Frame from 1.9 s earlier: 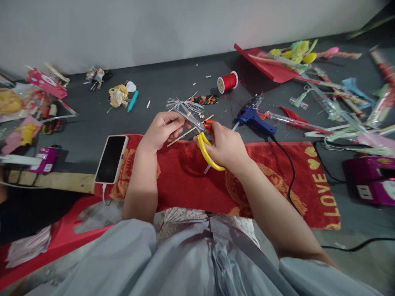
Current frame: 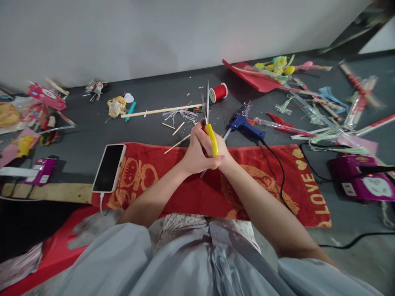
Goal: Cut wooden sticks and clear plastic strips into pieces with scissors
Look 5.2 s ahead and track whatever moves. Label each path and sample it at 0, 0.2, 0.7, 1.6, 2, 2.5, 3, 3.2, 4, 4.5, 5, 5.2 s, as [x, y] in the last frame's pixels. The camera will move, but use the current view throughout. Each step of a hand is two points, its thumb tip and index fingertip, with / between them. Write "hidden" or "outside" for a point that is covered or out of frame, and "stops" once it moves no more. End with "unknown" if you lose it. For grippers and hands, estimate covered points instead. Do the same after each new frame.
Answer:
long wooden stick: [163, 111] [163, 109] [162, 109] [164, 110] [170, 124] [178, 123] [181, 121] [179, 119] [180, 118] stops
left hand: [222, 162]/[208, 121] [223, 163]/[210, 123] [223, 161]/[210, 121] [212, 161]/[203, 115] [186, 127]/[181, 115] [180, 124]/[181, 121] [181, 123]/[184, 121] [179, 121]/[181, 119] [178, 118]/[183, 118] [178, 120]/[183, 119] [179, 120]/[185, 118] [179, 121]/[186, 116]
right hand: [195, 130]/[197, 138] [195, 129]/[196, 137] [195, 129]/[197, 138] [197, 128]/[204, 136] [194, 133]/[207, 130] [192, 139]/[206, 126] [192, 139]/[206, 127] [192, 141]/[205, 128] [193, 137]/[205, 128] stops

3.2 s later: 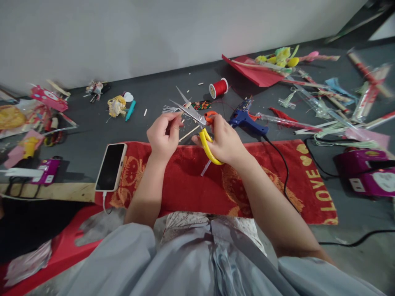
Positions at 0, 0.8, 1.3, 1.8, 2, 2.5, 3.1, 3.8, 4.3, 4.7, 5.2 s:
long wooden stick: [177, 117] [179, 115] [180, 116] [180, 116] [180, 116] [181, 116] [181, 116] [158, 109] stops
left hand: [177, 119]/[180, 116] [176, 116]/[182, 116] [177, 117]/[182, 116] [178, 117]/[184, 115] [177, 118]/[185, 113] [179, 120]/[186, 112] [179, 120]/[185, 113] [222, 164]/[211, 119] [219, 154]/[206, 120] [220, 154]/[208, 123] [218, 154]/[205, 121]
right hand: [191, 138]/[205, 125] [192, 134]/[204, 125] [193, 133]/[204, 126] [193, 133]/[204, 125] [192, 133]/[203, 126] [192, 134]/[203, 126] [191, 133]/[205, 135] [195, 125]/[202, 137] [196, 132]/[199, 136] stops

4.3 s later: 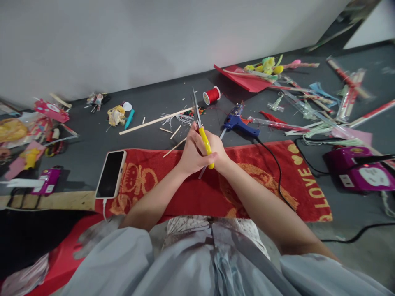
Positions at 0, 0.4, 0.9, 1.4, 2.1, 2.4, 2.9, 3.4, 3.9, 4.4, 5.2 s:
long wooden stick: [157, 121] [156, 121] [156, 120] [166, 121] [173, 124] stops
left hand: [214, 157]/[201, 125] [215, 157]/[203, 129] [214, 157]/[200, 126] [193, 144]/[191, 123] [175, 125]/[176, 124] [175, 125]/[177, 123] [176, 124]/[179, 124] [176, 123]/[181, 125] [175, 123]/[182, 126] [175, 122]/[181, 125] [180, 124]/[180, 126]
right hand: [192, 137]/[195, 141] [189, 135]/[195, 141] [191, 136]/[194, 141] [191, 131]/[202, 135] [188, 137]/[200, 129] [188, 140]/[200, 129] [189, 139]/[200, 128] [190, 137]/[202, 135] [190, 137]/[202, 132] [189, 138]/[202, 135] [189, 138]/[202, 136]

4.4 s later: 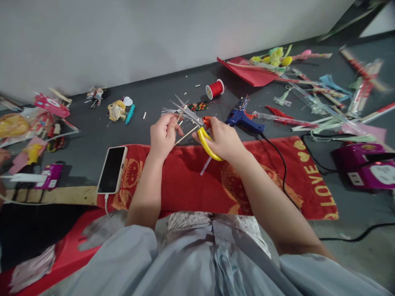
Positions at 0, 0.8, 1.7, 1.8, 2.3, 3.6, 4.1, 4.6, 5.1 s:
scissors with yellow and orange handles: [202, 126] [202, 126] [201, 127] [201, 128] [212, 115] [204, 123] stops
long wooden stick: [177, 118] [176, 119] [176, 119] [176, 119] [165, 104] [159, 116] [171, 118] [175, 118] [176, 117]
left hand: [176, 116]/[182, 120] [182, 118]/[181, 120] [180, 119]/[180, 122] [179, 118]/[179, 121] [220, 153]/[202, 119] [220, 157]/[206, 121] [187, 127]/[189, 122] [181, 120]/[185, 120] [182, 119]/[186, 118]
right hand: [191, 133]/[204, 130] [191, 133]/[204, 131] [190, 134]/[204, 134] [190, 134]/[204, 134] [198, 120]/[207, 132] [194, 127]/[198, 136] [196, 125]/[207, 126] [193, 131]/[205, 123] [194, 131]/[206, 124]

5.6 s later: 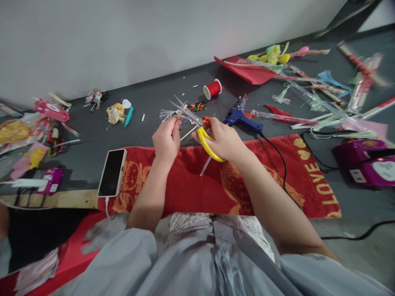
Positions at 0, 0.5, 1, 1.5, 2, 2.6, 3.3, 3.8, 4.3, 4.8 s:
scissors with yellow and orange handles: [202, 126] [202, 126] [202, 126] [205, 120] [202, 124] [202, 124] [202, 124] [204, 122] [199, 128] [197, 132]
long wooden stick: [174, 123] [173, 124] [167, 124] [156, 108] [155, 115] [155, 114] [155, 114] [157, 114] [163, 126] [164, 133]
left hand: [178, 120]/[183, 120] [179, 121]/[183, 121] [184, 126]/[184, 122] [218, 156]/[210, 120] [221, 152]/[208, 129] [222, 152]/[207, 129] [221, 152]/[208, 127] [204, 143]/[202, 121] [178, 123]/[178, 114] [178, 121]/[179, 127]
right hand: [190, 133]/[203, 130] [190, 133]/[204, 132] [190, 130]/[205, 135] [195, 124]/[200, 139] [193, 130]/[196, 139] [193, 132]/[196, 138] [193, 130]/[195, 138] [194, 125]/[199, 137] [187, 133]/[203, 138] [186, 138]/[202, 143]

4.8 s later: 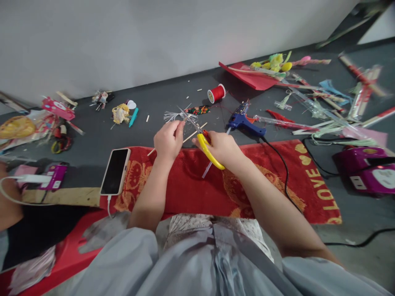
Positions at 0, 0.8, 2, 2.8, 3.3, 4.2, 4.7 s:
scissors with yellow and orange handles: [201, 134] [202, 131] [203, 131] [205, 129] [212, 122] [207, 123] [205, 124]
long wooden stick: [169, 134] [175, 126] [175, 127] [172, 129] [169, 111] [165, 116] [164, 117]
left hand: [183, 122]/[184, 128] [183, 120]/[186, 130] [184, 122]/[188, 118] [185, 124]/[187, 120] [222, 156]/[213, 125] unknown
right hand: [190, 139]/[205, 145] [191, 139]/[208, 134] [192, 139]/[208, 136] [195, 133]/[209, 139] [203, 124]/[208, 141] [198, 128]/[205, 140] [197, 129]/[204, 141]

